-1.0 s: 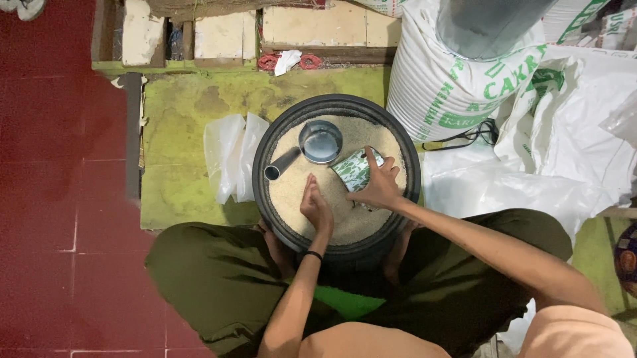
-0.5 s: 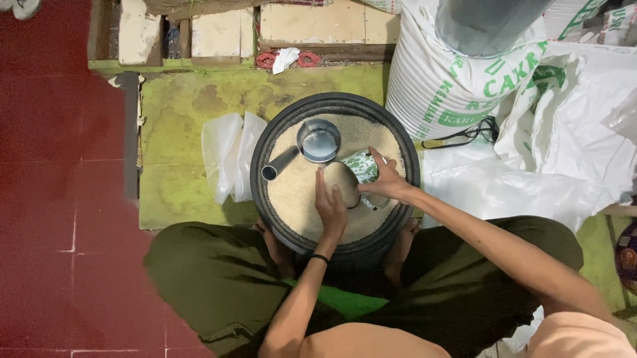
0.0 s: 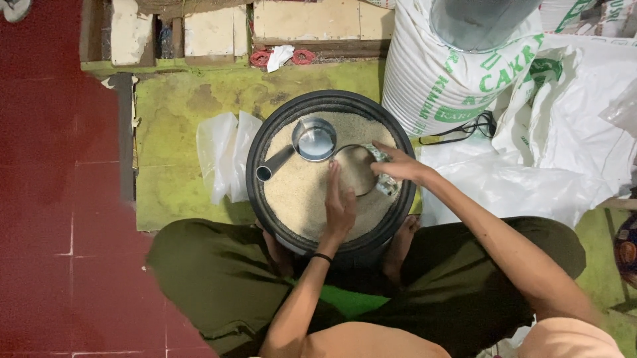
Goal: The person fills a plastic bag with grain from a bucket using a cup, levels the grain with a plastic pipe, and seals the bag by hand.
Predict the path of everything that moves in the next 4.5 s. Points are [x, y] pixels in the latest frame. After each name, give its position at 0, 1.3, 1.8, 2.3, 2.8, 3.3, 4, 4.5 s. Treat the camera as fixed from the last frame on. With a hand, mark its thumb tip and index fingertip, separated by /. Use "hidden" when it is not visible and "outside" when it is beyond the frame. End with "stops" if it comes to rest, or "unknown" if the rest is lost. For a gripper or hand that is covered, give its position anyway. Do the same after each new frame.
green and white patterned mug: [360, 169] [364, 165] [383, 109] [365, 116] [358, 120] [349, 118] [340, 110] [348, 106]
small metal measuring cup: [315, 139] [315, 140] [330, 164] [334, 166] [341, 172] stops
left hand: [352, 187]/[340, 165] [309, 157]/[290, 143] [318, 171]/[307, 151] [321, 174]/[312, 154] [321, 131]/[307, 116] [332, 131]/[326, 114] [312, 132]/[311, 97] [315, 136]/[316, 90]
right hand: [362, 164]/[375, 142] [373, 175]/[381, 182] [389, 132]/[392, 141] [368, 140]/[377, 152] [370, 142]/[384, 151] [366, 134]/[379, 146] [364, 118]/[401, 63] [362, 127]/[356, 135]

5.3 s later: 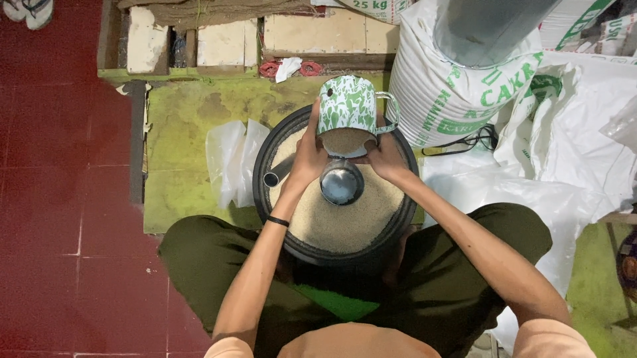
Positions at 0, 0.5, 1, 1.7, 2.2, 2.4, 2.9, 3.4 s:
left hand: [321, 142]/[320, 91] [324, 147]/[318, 95] [326, 148]/[316, 97] [326, 153]/[318, 97] [330, 151]/[319, 92] [331, 152]/[317, 94] [323, 151]/[318, 99] [325, 147]/[318, 95]
right hand: [368, 142]/[368, 118] [367, 145]/[373, 108] [366, 142]/[354, 132] [370, 140]/[370, 107] [371, 144]/[377, 108] stops

